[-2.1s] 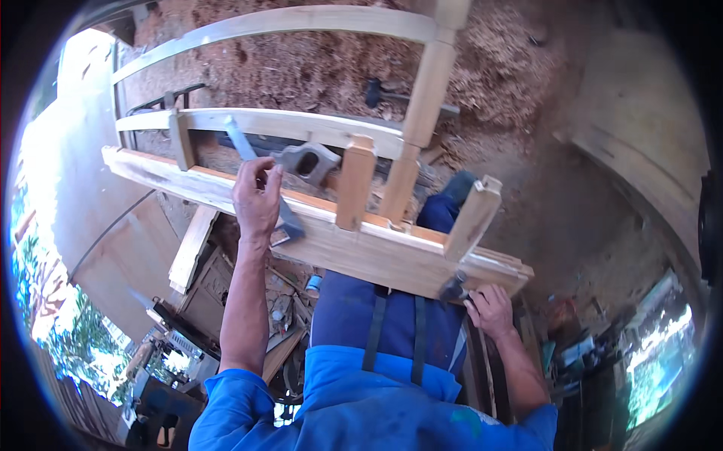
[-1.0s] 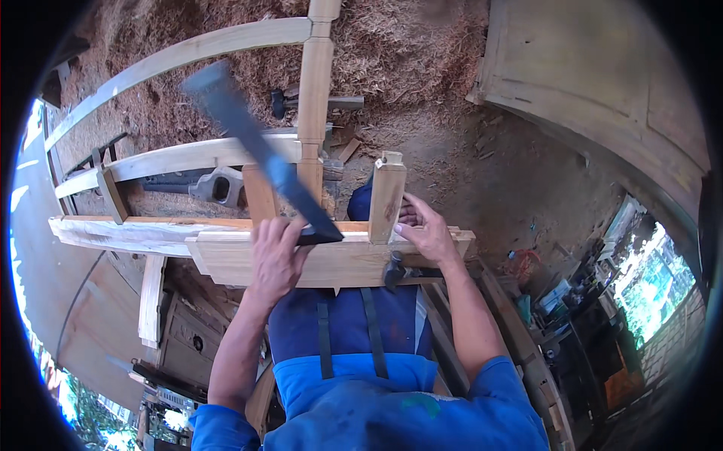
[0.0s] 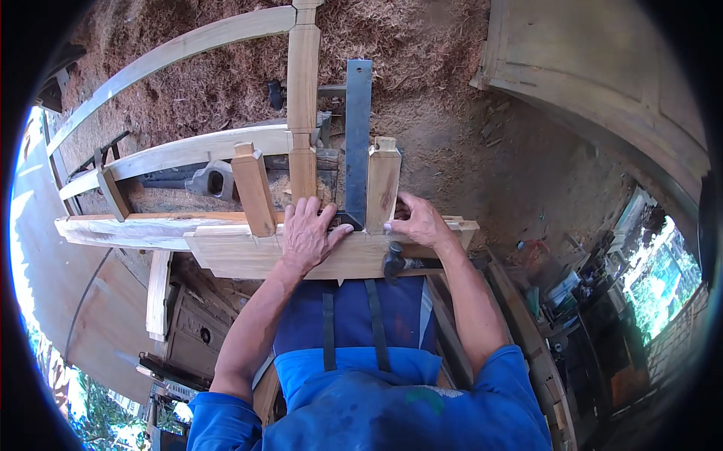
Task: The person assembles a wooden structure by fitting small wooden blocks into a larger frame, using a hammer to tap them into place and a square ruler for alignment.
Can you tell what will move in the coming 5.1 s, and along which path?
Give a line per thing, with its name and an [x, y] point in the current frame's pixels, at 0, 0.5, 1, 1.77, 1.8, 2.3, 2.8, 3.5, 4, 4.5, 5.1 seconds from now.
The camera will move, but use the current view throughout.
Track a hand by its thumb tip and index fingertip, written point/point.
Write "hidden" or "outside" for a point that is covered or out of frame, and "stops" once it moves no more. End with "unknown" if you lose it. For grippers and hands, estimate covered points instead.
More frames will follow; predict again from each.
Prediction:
metal try square: [357, 152] [356, 152] [359, 154] [362, 155] [362, 154] [363, 154] [356, 152] [356, 150] [370, 147] stops
claw hammer: [411, 264] [411, 264] [411, 264] [411, 264] [411, 264] [411, 264] [411, 264] [412, 264] [412, 191] [415, 152] [452, 142]
left hand: [351, 229]/[331, 211] [352, 230]/[331, 215] [353, 230]/[334, 213] [355, 231]/[338, 211] [354, 231]/[338, 210] [354, 230]/[339, 208] [355, 234]/[339, 209] [356, 242]/[339, 205] [360, 242]/[344, 205] stops
right hand: [388, 226]/[388, 199] [389, 202]/[397, 171] [367, 144]/[371, 139] [373, 145]/[376, 140] [373, 145]/[376, 140] [373, 143]/[377, 140] [384, 149]/[392, 135] [418, 268]/[418, 261] [398, 195]/[396, 178] [395, 169]/[393, 155] [452, 144]/[435, 128]

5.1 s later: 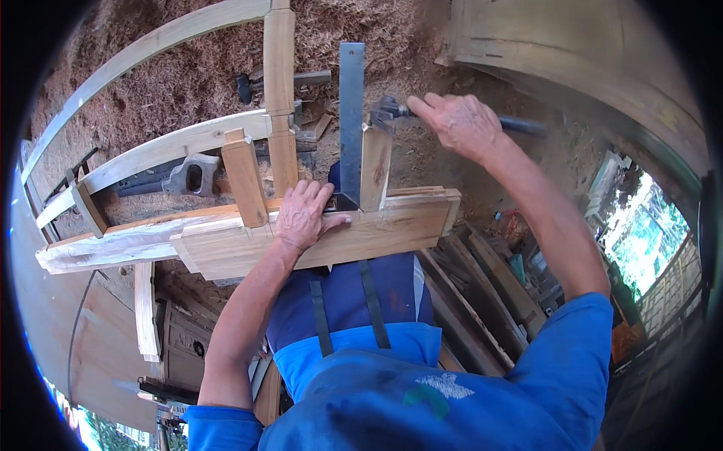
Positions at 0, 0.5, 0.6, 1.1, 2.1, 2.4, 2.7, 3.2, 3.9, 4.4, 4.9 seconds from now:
metal try square: [350, 133] [350, 135] [347, 136] [342, 132] [186, 196] [148, 265] [151, 251] [146, 245] [130, 252] [123, 238] [123, 244]
claw hammer: [435, 115] [445, 117] [433, 113] [447, 191] [385, 240] stops
wide wooden board with posts: [321, 240] [321, 240] [321, 240] [321, 240] [321, 240] [306, 241] [308, 242] [309, 229] [282, 222] [274, 214] [292, 222]
short pale wooden post: [375, 167] [375, 167] [375, 167] [375, 167] [375, 167] [371, 163] [367, 162] [364, 156] [361, 147] [358, 150] [296, 229]
left hand: [349, 222]/[330, 189] [350, 224]/[330, 190] [348, 225]/[330, 190] [347, 224]/[327, 190] [258, 233]/[228, 224] [185, 260]/[174, 267] [201, 249]/[183, 256] [188, 235]/[169, 248] [156, 243]/[153, 252] [155, 237]/[147, 244] [218, 218]/[195, 212]
right hand: [434, 118]/[416, 104] [441, 123]/[425, 109] [441, 127]/[434, 112] [438, 201]/[449, 195] [411, 213]/[414, 190] [376, 191]/[381, 168] [375, 181]/[378, 163] [367, 176]/[367, 158] [368, 174]/[371, 146] [365, 177]/[371, 148] [202, 196]/[200, 193]

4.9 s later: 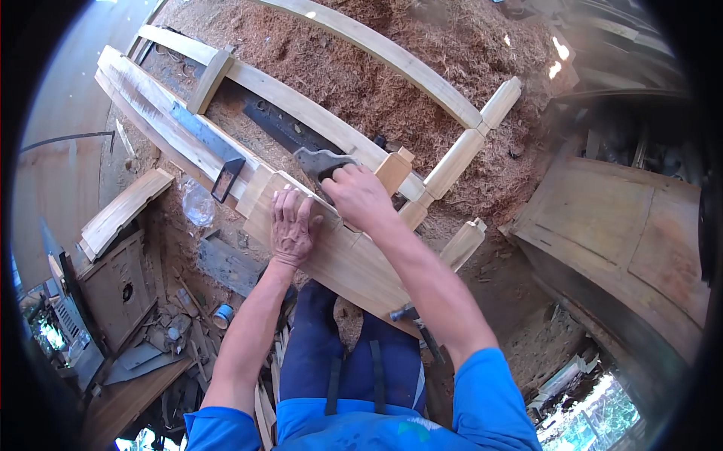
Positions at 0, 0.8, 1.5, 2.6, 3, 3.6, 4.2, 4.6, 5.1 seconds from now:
hand saw with grey handle: [305, 157] [422, 135] [491, 380] [447, 306] [447, 300] [452, 308] [455, 294] [452, 306] [441, 289]
short pale wooden post: [461, 246] [461, 246] [483, 266] [452, 258] [452, 257] [453, 257] stops
left hand: [320, 216]/[311, 195] [319, 216]/[313, 189] [474, 231]/[460, 206] [479, 248]/[470, 243] stops
right hand: [335, 190]/[332, 186] [447, 230]/[446, 210] [458, 421]/[480, 406] [445, 354]/[463, 321] [445, 344]/[459, 313] [446, 345]/[468, 309] [446, 348]/[482, 299] [444, 354]/[476, 309] [435, 343]/[466, 302]

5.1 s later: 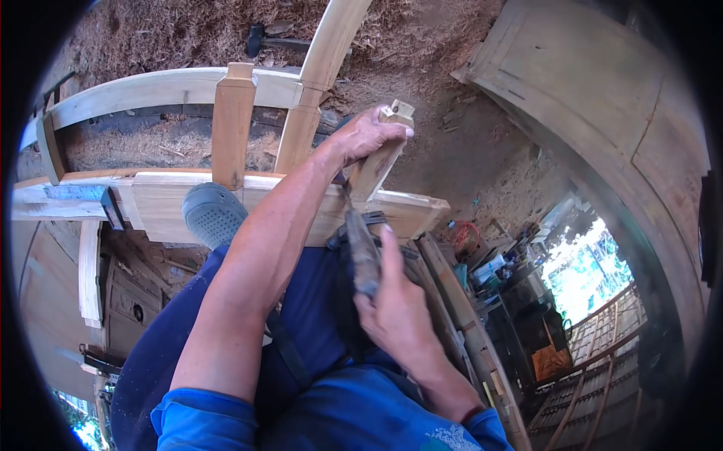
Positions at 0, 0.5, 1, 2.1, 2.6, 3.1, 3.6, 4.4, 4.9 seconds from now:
claw hammer: [371, 228] [371, 228] [371, 228] [371, 228] [371, 228] [371, 228] [366, 241] [443, 101] [420, 112]
hand saw with grey handle: [357, 231] [375, 264] [363, 232] [458, 360] [495, 253] outside [306, 22] stops
short pale wooden post: [377, 156] [378, 156] [374, 157] [368, 154] [369, 152] [385, 138] [375, 154] [371, 158] [371, 162]
right hand: [368, 299]/[398, 236] [377, 324]/[412, 257] [370, 300]/[401, 235] [445, 415]/[474, 378] [449, 311]/[486, 287] [313, 85]/[302, 39] [369, 249]/[380, 237] [448, 117]/[447, 111] [443, 120]/[439, 114]

